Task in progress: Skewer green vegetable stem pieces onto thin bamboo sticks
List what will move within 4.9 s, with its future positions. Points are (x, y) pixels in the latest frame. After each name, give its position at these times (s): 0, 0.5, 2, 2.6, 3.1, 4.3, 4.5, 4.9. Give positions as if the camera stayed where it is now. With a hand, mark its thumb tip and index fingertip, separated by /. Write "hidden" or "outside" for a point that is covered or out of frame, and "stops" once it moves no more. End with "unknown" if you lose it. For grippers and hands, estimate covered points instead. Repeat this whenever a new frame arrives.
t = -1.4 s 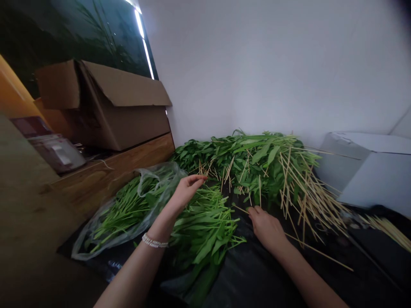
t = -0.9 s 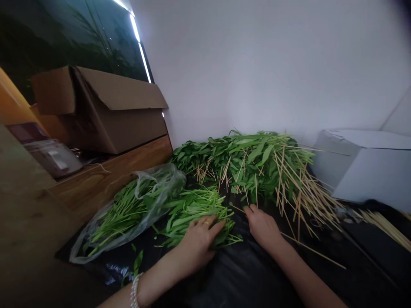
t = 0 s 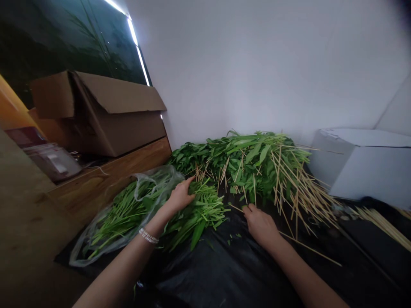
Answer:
thin bamboo skewer: (281, 233) (281, 236) (281, 236) (280, 235) (281, 234) (271, 229) stops
green stem with broad leaf: hidden hidden hidden (215, 203) (217, 193) (212, 221) stops
left hand: (193, 195)/(196, 178) (206, 195)/(209, 193) (216, 209)/(218, 208) (219, 202)/(219, 202) (219, 168)/(217, 166) (219, 193)/(220, 193) stops
right hand: (248, 216)/(245, 216) (248, 216)/(245, 216) (248, 216)/(245, 216) (249, 215)/(244, 215) (251, 216)/(244, 215) (245, 214)/(235, 201) stops

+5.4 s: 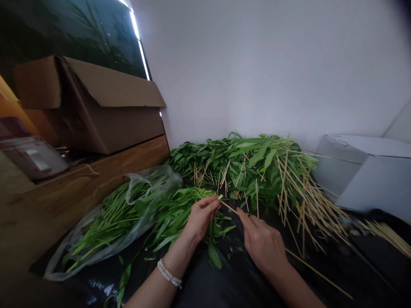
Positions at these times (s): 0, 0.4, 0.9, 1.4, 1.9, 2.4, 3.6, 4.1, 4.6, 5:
thin bamboo skewer: (279, 246) (279, 246) (279, 248) (293, 236) (291, 238) (280, 242) (279, 249) (277, 247) (280, 243) (301, 230)
green stem with broad leaf: (211, 232) (211, 232) (212, 235) (239, 234) (234, 235) (221, 239) (221, 237) (218, 237) (222, 236) (254, 222)
leafy green stem: hidden hidden hidden hidden (209, 215) (207, 218) (211, 219) (211, 220) (214, 220) (240, 199)
left hand: (221, 202)/(218, 198) (221, 202)/(218, 199) (226, 207)/(224, 205) (225, 209)/(228, 207) (226, 213)/(230, 214) (222, 201)/(220, 196) (221, 202)/(221, 194) (223, 204)/(224, 205) (222, 200)/(223, 204) (205, 197)/(208, 196)
right hand: (248, 225)/(237, 209) (248, 225)/(237, 210) (249, 226)/(237, 211) (260, 215)/(251, 205) (257, 216)/(249, 206) (251, 223)/(241, 209) (250, 225)/(240, 212) (249, 227)/(236, 211) (251, 222)/(240, 210) (276, 205)/(272, 197)

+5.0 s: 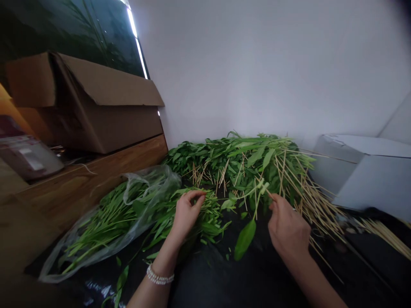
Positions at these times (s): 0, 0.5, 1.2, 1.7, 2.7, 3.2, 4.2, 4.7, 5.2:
thin bamboo skewer: (299, 229) (290, 233) (276, 240) (276, 243) (276, 249) (274, 247) (276, 245) stops
green stem with broad leaf: (252, 222) (239, 226) (219, 243) (219, 243) (216, 241) (219, 242) (223, 238) stops
leafy green stem: (239, 198) (227, 206) (214, 222) (214, 222) (214, 223) (216, 221) hidden hidden hidden
leafy green stem: hidden (194, 212) (203, 216) (203, 215) (208, 220) (210, 220) hidden hidden hidden
green stem with narrow leaves: hidden hidden hidden hidden hidden hidden (191, 198) (204, 219) (207, 221)
left hand: (204, 196)/(206, 195) (201, 209)/(201, 209) (220, 205)/(218, 198) (217, 202)/(216, 197) (223, 207)/(222, 208) (220, 203)/(221, 206) (203, 170)/(203, 167) (219, 199)/(219, 195) (222, 202)/(222, 199)
right hand: (275, 205)/(271, 196) (264, 209)/(258, 200) (247, 223)/(235, 210) (247, 223)/(235, 210) (245, 227)/(234, 213) (247, 225)/(235, 212) (248, 223)/(238, 210) stops

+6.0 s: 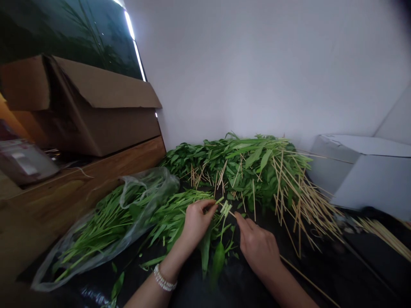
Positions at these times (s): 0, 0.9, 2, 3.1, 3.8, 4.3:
thin bamboo skewer: (275, 251) (274, 251) (273, 252) (290, 226) (291, 226) (288, 229)
green stem with broad leaf: (221, 241) (221, 242) (221, 241) (255, 227) (249, 223) (245, 221)
green stem with narrow leaves: (206, 233) (207, 233) (208, 234) (227, 215) (232, 206) (231, 206)
left hand: (217, 205)/(219, 203) (216, 203)/(218, 199) (220, 210)/(224, 209) (218, 224)/(218, 222) (210, 220)/(214, 222) (217, 218)/(217, 217)
right hand: (247, 227)/(236, 213) (246, 226)/(236, 213) (246, 229)/(236, 215) (270, 207)/(266, 202) (270, 206)/(266, 201) (267, 207)/(263, 202)

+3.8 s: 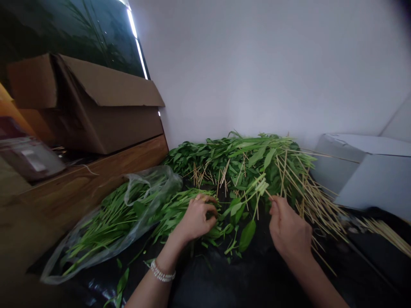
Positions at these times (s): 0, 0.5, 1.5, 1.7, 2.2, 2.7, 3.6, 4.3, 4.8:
thin bamboo skewer: (295, 225) (293, 227) (300, 227) (299, 224) (289, 227) (278, 236) (278, 241) (275, 246) (285, 232)
green stem with broad leaf: (253, 221) (249, 219) (255, 214) (253, 213) (244, 220) (228, 236) (227, 238) (223, 239) (239, 226)
green stem with narrow leaves: (236, 204) (235, 204) (243, 198) (243, 197) (232, 205) (217, 221) (216, 222) (214, 224) (227, 218)
short green stem piece: hidden (232, 248) (232, 248) (231, 248) (215, 204) (212, 205) (214, 206) (216, 208) (236, 193)
left hand: (213, 218)/(217, 220) (220, 216)/(221, 215) (230, 238)/(238, 240) (227, 247)/(241, 260) (217, 201)/(219, 197) (216, 199)/(217, 195) (220, 202)/(219, 198) (224, 205)/(221, 205) (216, 223)/(211, 223)
right hand: (274, 204)/(270, 200) (271, 206)/(267, 201) (281, 203)/(276, 195) (280, 203)/(275, 195) (266, 210)/(260, 201) (250, 223)/(238, 211) (249, 224)/(237, 211) (247, 227)/(236, 214) (261, 212)/(255, 202)

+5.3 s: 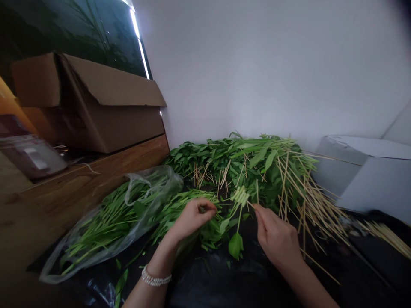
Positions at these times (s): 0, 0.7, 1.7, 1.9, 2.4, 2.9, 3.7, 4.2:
thin bamboo skewer: (285, 236) (278, 241) (279, 247) (279, 248) (280, 248) (280, 248) (278, 249) (249, 213)
green stem with broad leaf: (238, 229) (229, 240) (225, 241) (226, 241) (226, 241) (226, 241) (225, 242) (199, 220)
green stem with narrow leaves: (226, 222) (218, 230) (216, 234) (216, 233) (216, 233) (216, 233) (215, 234) hidden
leafy green stem: (209, 216) (209, 215) (210, 213) (210, 212) (211, 213) (210, 214) (211, 214) (189, 199)
left hand: (216, 213)/(217, 213) (217, 200)/(217, 197) (221, 202)/(219, 199) (217, 197)/(219, 197) (223, 205)/(220, 203) (219, 203)/(218, 202) (224, 205)/(226, 206) (199, 188)/(200, 186)
right hand: (260, 215)/(253, 205) (249, 225)/(239, 213) (248, 228)/(236, 215) (247, 227)/(237, 214) (249, 227)/(238, 214) (249, 227)/(238, 213) (247, 227)/(237, 215) (252, 215)/(249, 209)

